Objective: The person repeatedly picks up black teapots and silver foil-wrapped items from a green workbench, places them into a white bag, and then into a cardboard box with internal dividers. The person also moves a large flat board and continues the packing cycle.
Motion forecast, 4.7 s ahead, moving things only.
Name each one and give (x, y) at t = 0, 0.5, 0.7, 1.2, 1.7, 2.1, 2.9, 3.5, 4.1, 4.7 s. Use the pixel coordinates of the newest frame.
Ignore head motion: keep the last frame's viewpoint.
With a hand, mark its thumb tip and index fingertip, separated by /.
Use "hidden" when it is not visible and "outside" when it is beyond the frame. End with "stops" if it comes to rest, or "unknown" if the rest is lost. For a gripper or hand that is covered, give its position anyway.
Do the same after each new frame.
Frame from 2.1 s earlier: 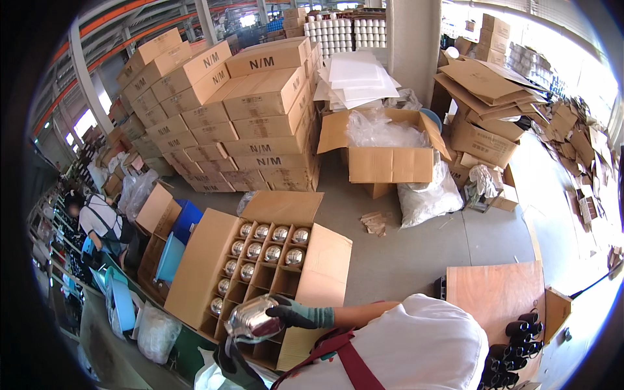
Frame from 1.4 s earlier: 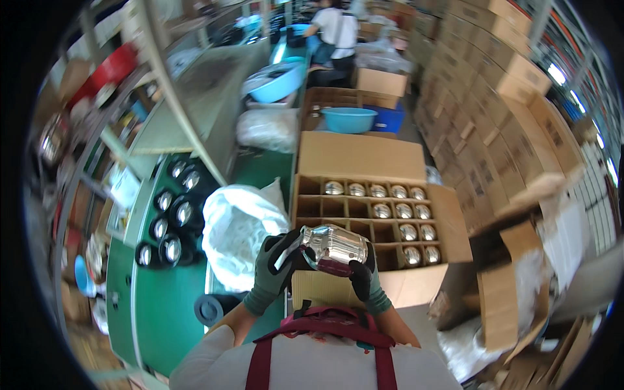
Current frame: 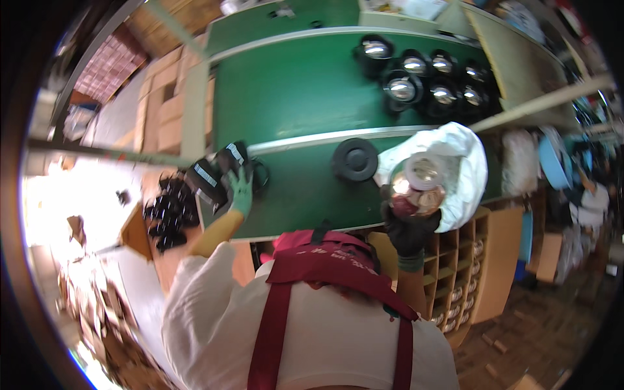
silver glass flask liner: (417, 189) (380, 178) (379, 173) (338, 162) (306, 154) (286, 150) hidden hidden hidden hidden
black teapot shell: (235, 161) (263, 152) (289, 161) (350, 199) (313, 200) (271, 160) (329, 196) (331, 201) (362, 204) (330, 194)
black round base cap: (356, 159) (356, 159) (356, 159) (356, 159) (356, 159) (357, 156) (387, 203) (391, 212) (419, 201) (400, 201)
translucent sealing ring: (424, 171) (360, 158) hidden hidden hidden hidden hidden hidden hidden hidden
left hand: (247, 188)/(250, 169) (229, 152)/(234, 138) (245, 167)/(248, 144) (308, 178)/(323, 155) (285, 179)/(281, 150) (245, 181)/(255, 163) (295, 197)/(309, 179) (304, 204)/(316, 184) (321, 208)/(326, 179) (295, 186)/(295, 157)
right hand: (431, 209)/(416, 184) (403, 189)/(386, 170) (398, 195)/(387, 161) (381, 212)/(387, 178) (347, 213)/(356, 177) (345, 174)/(351, 136) (354, 231)/(391, 172) (357, 245)/(393, 184) (402, 217)/(428, 191) (398, 196)/(393, 178)

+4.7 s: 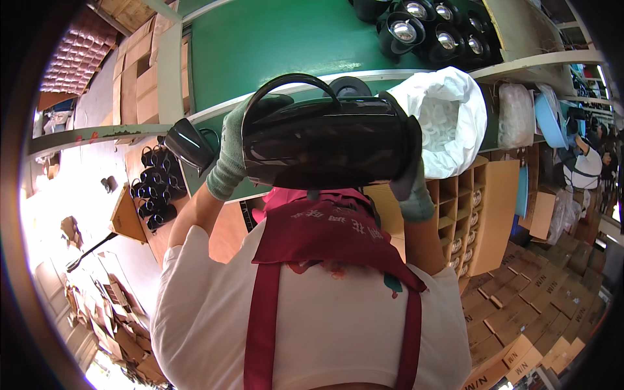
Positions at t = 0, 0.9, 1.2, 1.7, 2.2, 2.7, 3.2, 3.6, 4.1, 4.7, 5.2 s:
black teapot shell: (327, 142) (339, 156) (347, 147) (347, 148) (373, 132) (377, 109) (349, 53) (360, 26) (371, 28) stops
black round base cap: (408, 144) (396, 176) (408, 174) (420, 168) (446, 158) (455, 134) (409, 55) (362, 21) (374, 20) stops
left hand: (285, 139)/(281, 105) (309, 131)/(320, 105) (302, 110)/(312, 111) (299, 141)/(313, 114) (306, 111)/(319, 91) (321, 57)/(320, 37) (290, 34)/(299, 31) (301, 108)/(295, 94) (402, 116)/(414, 104) (405, 136)/(412, 127) (420, 141)/(417, 133)
right hand: (405, 138)/(395, 119) (386, 139)/(366, 115) (417, 152)/(416, 115) (416, 168)/(430, 127) (450, 156)/(450, 122) (438, 141)/(455, 106) (388, 63)/(406, 34) (338, 33)/(354, 9) (482, 191)/(488, 193) (459, 187)/(471, 192) (464, 180)/(478, 179)

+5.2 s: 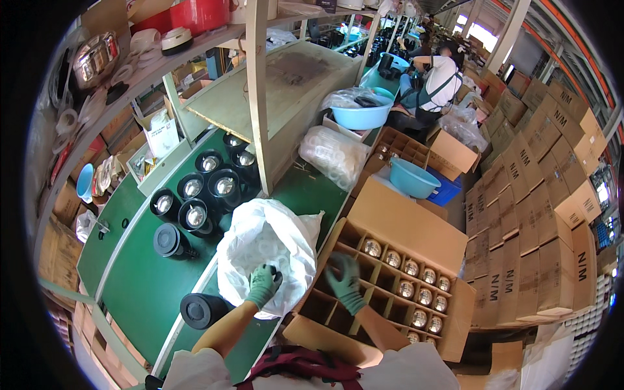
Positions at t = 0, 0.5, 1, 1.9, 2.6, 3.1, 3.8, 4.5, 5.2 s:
black teapot shell: (163, 389) (163, 389) (163, 389) (163, 389) (163, 389) (163, 389) outside (213, 383) (219, 373)
silver glass flask liner: (371, 248) (371, 248) (371, 248) (370, 250) (304, 319) (261, 332) (216, 337) hidden hidden
translucent sealing ring: (273, 273) (271, 285) (269, 302) (254, 293) (265, 321) (244, 327) (197, 335) hidden hidden
left hand: (280, 275)/(273, 272) (271, 289)/(274, 287) (267, 297)/(270, 297) (257, 296)/(250, 280) (255, 316)/(257, 301) (221, 341)/(210, 320) outside outside/(184, 374) (198, 381)/(184, 356)
right hand: (326, 268)/(334, 254) (276, 299)/(276, 286) (279, 297)/(273, 293) (360, 252)/(380, 239) (324, 335)/(330, 320) (280, 343)/(287, 318) (235, 331)/(222, 327) (239, 367)/(227, 349) (246, 356)/(232, 338)

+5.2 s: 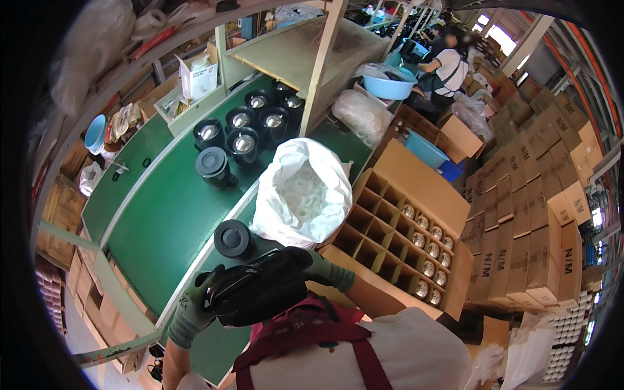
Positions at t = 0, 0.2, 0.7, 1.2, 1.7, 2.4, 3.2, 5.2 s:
black teapot shell: (259, 290) (240, 297) (194, 295) (198, 285) (239, 275) (223, 262) (227, 277) (199, 261)
black round base cap: (232, 239) (232, 239) (229, 240) (235, 250) (279, 246) (251, 240) (268, 247) (227, 237)
left hand: (229, 303)/(222, 269) (195, 289)/(201, 276) (195, 317)/(197, 301) unknown
right hand: (291, 269)/(275, 252) (271, 271)/(261, 258) (232, 257)/(213, 227) (247, 280)/(229, 228) (271, 267)/(267, 250) (261, 271)/(254, 221) (279, 233)/(270, 222) (260, 246)/(248, 211)

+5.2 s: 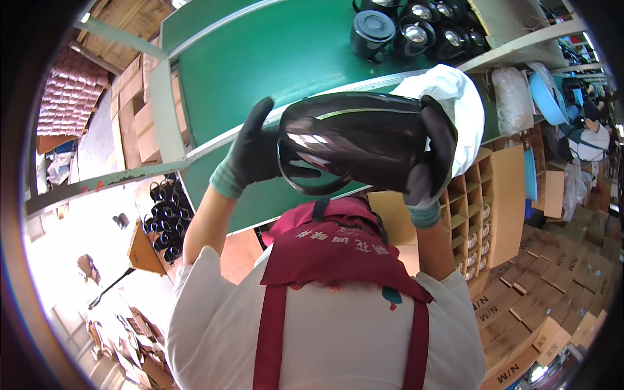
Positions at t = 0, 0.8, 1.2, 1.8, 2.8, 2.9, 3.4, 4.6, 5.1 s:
black teapot shell: (354, 139) (292, 49) (338, 8) stops
black round base cap: (431, 144) (304, 24) (337, 3) outside stops
bunch of black teapot shells: hidden hidden hidden (194, 179) (194, 179) (194, 179) (199, 172) (214, 191) (207, 196)
left hand: (265, 101)/(312, 112) (235, 104)/(239, 103) (249, 178)/(249, 176) (297, 223)/(291, 221) (201, 263)/(196, 266) (187, 244)/(180, 248) (189, 204)/(176, 207) (189, 213)/(184, 208) (194, 219)/(188, 220)
right hand: (419, 165)/(426, 114) (294, 48)/(301, 10) (319, 16)/outside (288, 180)/(278, 174) (193, 200)/(179, 183) (200, 188)/(187, 169) (212, 179)/(196, 165) (216, 199)/(209, 186) (207, 207)/(199, 194)

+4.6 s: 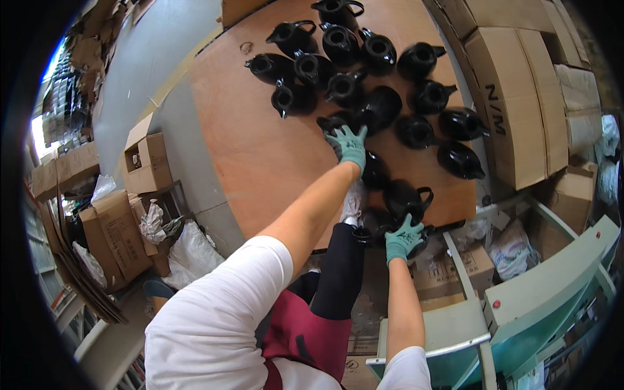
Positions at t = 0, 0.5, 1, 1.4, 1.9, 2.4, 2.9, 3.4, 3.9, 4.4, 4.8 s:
bunch of black teapot shells: (359, 136) (349, 156) (224, 203) outside outside outside outside hidden hidden hidden hidden
bunch of black teapot shells: (398, 216) (394, 220) (291, 319) (422, 386) (441, 380) (439, 377) (439, 377) (439, 377) (439, 377) hidden hidden
left hand: (355, 148)/(362, 128) (343, 166)/(340, 144) (223, 240)/(204, 214) outside outside outside outside outside outside outside outside
right hand: (387, 234)/(410, 215) (380, 240)/(406, 226) (302, 365)/(331, 365) outside outside outside (309, 378)/(305, 381) outside outside outside outside

